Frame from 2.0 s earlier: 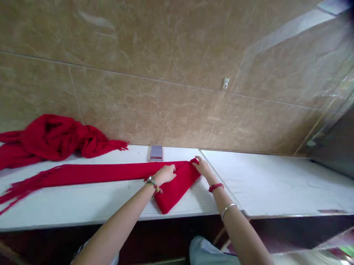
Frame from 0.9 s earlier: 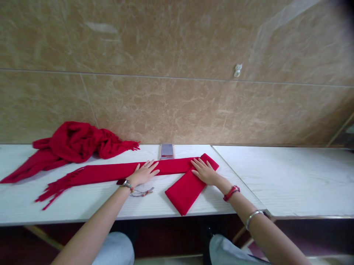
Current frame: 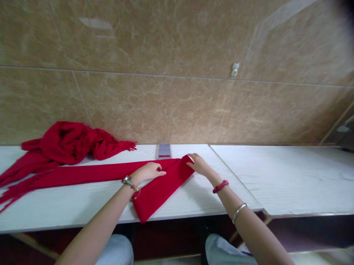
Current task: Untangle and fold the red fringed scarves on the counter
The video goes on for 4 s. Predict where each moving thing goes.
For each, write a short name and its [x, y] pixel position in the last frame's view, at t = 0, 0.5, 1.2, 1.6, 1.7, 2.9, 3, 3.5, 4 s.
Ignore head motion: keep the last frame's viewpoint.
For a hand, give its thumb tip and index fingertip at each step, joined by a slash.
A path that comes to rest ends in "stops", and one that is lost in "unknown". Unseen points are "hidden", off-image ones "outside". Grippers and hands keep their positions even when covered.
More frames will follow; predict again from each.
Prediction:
red fringed scarf: [124, 171] [128, 171] [128, 170] [130, 170] [128, 170] [140, 169] [141, 168] [146, 169] [147, 168]
left hand: [165, 171]/[162, 172] [179, 170]/[178, 170] [174, 173]/[176, 165] [178, 179]/[176, 164] [179, 175]/[177, 164] [189, 169]/[189, 160] [188, 176]/[188, 166] [200, 176]/[199, 168] [195, 167]/[194, 159]
right hand: [189, 163]/[187, 155] [192, 162]/[183, 162] [188, 163]/[188, 154] [185, 168]/[185, 156] [189, 171]/[187, 154] [233, 156]/[236, 154] [240, 160]/[244, 158] [242, 161]/[245, 160] [225, 135]/[227, 130]

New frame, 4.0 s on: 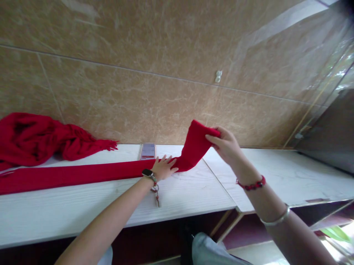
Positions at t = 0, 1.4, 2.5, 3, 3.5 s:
red fringed scarf: [124, 170] [116, 171] [110, 172] stops
left hand: [177, 169]/[177, 161] [168, 181]/[165, 168] [161, 172]/[161, 169] [153, 159]/[156, 161] [148, 177]/[159, 172]
right hand: [205, 137]/[206, 133] [180, 169]/[180, 158] [194, 163]/[192, 162] [164, 173]/[162, 162] [169, 172]/[170, 162]

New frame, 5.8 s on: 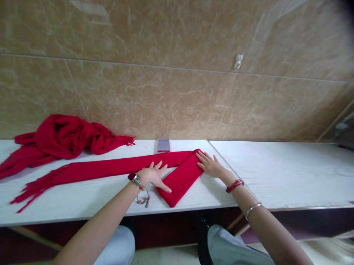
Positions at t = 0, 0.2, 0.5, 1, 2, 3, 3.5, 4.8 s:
red fringed scarf: [132, 164] [133, 164] [136, 164] [135, 164] [135, 163] [134, 164] [135, 164] [142, 164]
right hand: [199, 165]/[194, 156] [201, 160]/[198, 151] [189, 184]/[181, 181] [181, 177]/[179, 179] [182, 187]/[178, 185] [180, 178]/[178, 164] [192, 161]/[194, 150] [158, 170]/[157, 157]

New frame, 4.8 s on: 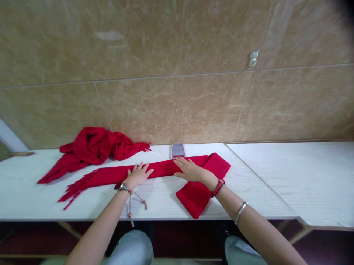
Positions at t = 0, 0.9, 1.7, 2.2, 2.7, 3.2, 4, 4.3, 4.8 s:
red fringed scarf: [159, 169] [155, 171] [171, 169] [188, 177] [189, 175] [188, 177] [190, 176] [189, 176] [195, 175]
left hand: [153, 169]/[149, 163] [109, 175]/[107, 170] [154, 161]/[157, 150] [172, 156]/[176, 154] [174, 159]/[175, 161] [177, 158]/[176, 161] [167, 161]/[164, 164] [167, 157]/[165, 161] [187, 152]/[187, 154]
right hand: [175, 175]/[173, 161] [168, 186]/[166, 171] [176, 166]/[174, 165] [179, 167]/[176, 164] [181, 164]/[179, 161] [178, 164]/[179, 164] [202, 175]/[196, 175] [204, 174]/[200, 176] [208, 171]/[204, 172]

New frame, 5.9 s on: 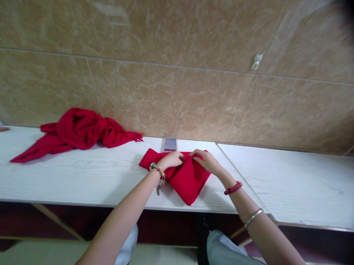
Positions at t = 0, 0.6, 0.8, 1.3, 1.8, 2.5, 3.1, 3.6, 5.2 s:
red fringed scarf: [184, 172] [184, 174] [182, 171] [182, 170] [182, 169] [195, 174] [198, 177] [200, 177] [179, 170]
left hand: [182, 163]/[185, 165] [187, 166]/[184, 150] [183, 165]/[182, 151] [178, 163]/[181, 153] [178, 162]/[182, 154] [179, 159]/[183, 156] [189, 163]/[189, 158] unknown
right hand: [194, 158]/[191, 157] [189, 158]/[187, 157] [195, 156]/[193, 156] [195, 179]/[194, 171] [193, 173]/[191, 174] [233, 177]/[230, 176] [221, 181]/[223, 183] [217, 159]/[218, 155] [183, 160]/[183, 152]

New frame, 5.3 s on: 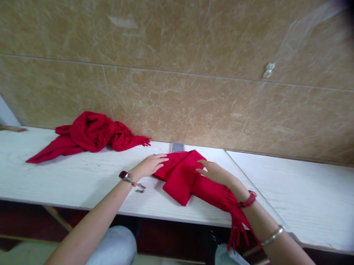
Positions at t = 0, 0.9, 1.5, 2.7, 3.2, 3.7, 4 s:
red fringed scarf: [188, 177] [188, 175] [188, 166] [190, 174] [190, 174] [189, 172] [188, 168]
left hand: [161, 166]/[168, 162] [152, 169]/[165, 159] [149, 168]/[155, 155] [154, 164]/[159, 148] [145, 169]/[158, 159] [151, 168]/[155, 162] [153, 167]/[158, 154]

